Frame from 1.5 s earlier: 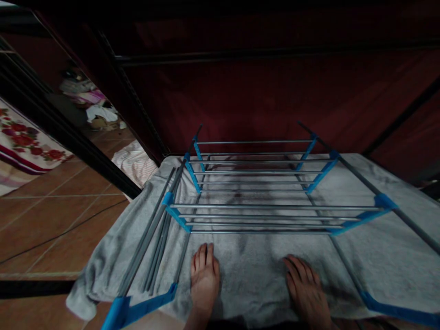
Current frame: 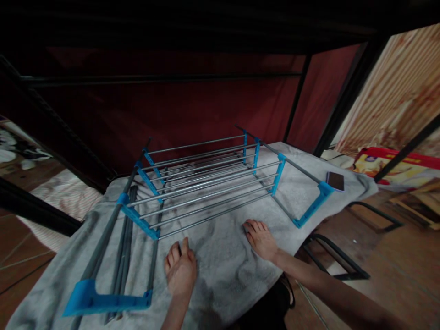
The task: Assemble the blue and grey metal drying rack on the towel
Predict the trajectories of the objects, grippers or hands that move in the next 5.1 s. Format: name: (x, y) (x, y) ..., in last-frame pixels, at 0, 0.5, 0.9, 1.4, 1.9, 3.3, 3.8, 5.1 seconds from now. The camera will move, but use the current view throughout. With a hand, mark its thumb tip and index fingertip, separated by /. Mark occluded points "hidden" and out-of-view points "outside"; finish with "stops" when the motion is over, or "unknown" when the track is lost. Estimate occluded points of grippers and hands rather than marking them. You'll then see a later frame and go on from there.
left hand: (187, 253)/(185, 239) (187, 255)/(185, 241) (187, 255)/(185, 242) (188, 255)/(185, 242) (188, 255)/(185, 241) (157, 247)/(156, 238) (158, 243)/(156, 241) (161, 239)/(154, 242)
right hand: (249, 235)/(244, 226) (248, 250)/(244, 228) (249, 255)/(244, 228) (251, 253)/(246, 227) (250, 254)/(247, 230) (196, 230)/(192, 229) (195, 230)/(193, 230) (202, 225)/(200, 223)

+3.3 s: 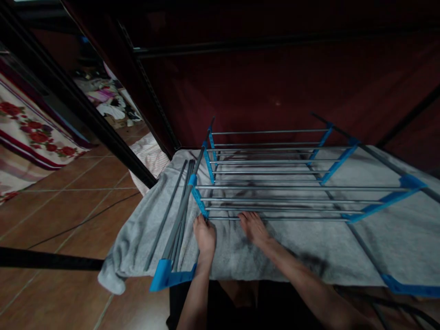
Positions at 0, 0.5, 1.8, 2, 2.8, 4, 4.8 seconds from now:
blue and grey metal drying rack: (274, 181) (273, 182) (264, 181) stops
left hand: (206, 223)/(206, 214) (208, 220)/(206, 216) (211, 217)/(204, 216) (215, 220)/(201, 211) (257, 217)/(258, 213) stops
right hand: (242, 221)/(238, 219) (241, 221)/(238, 220) (249, 220)/(246, 215) (269, 220)/(265, 214) (347, 226)/(347, 219) (340, 220)/(345, 217) (340, 221)/(342, 220)

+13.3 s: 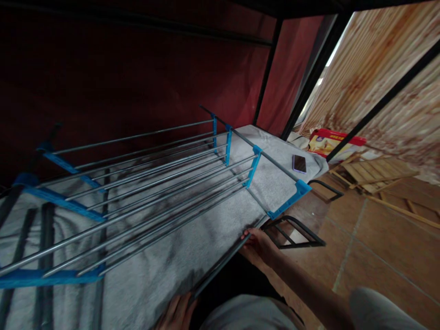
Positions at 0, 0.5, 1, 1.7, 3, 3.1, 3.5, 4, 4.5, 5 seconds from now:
grey metal rod: (223, 261) (226, 260) (227, 260) (224, 264) (221, 267) (221, 266) (221, 265) (220, 274) (208, 285) (212, 278)
right hand: (248, 231)/(246, 234) (253, 231)/(251, 234) (254, 231)/(251, 234) (271, 227)/(269, 228) (270, 220)/(269, 217) (270, 220)/(269, 217) (270, 221)/(269, 215) (254, 252)/(249, 242) (235, 273)/(224, 270) (236, 269)/(226, 264)

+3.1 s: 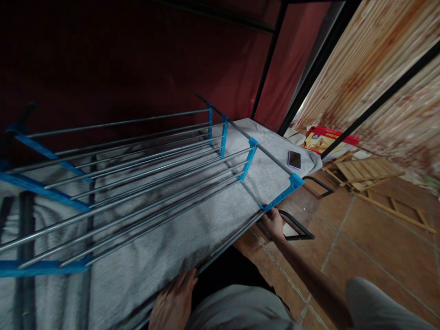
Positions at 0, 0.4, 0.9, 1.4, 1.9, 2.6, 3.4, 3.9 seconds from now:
grey metal rod: (212, 258) (213, 256) (211, 265) (199, 276) (202, 269) stops
left hand: (190, 283)/(196, 272) (190, 281)/(197, 271) (196, 287)/(201, 277) outside outside outside outside outside
right hand: (263, 214)/(262, 211) (262, 214)/(262, 209) (246, 244)/(241, 235) (226, 264)/(215, 261) (227, 260)/(218, 255) stops

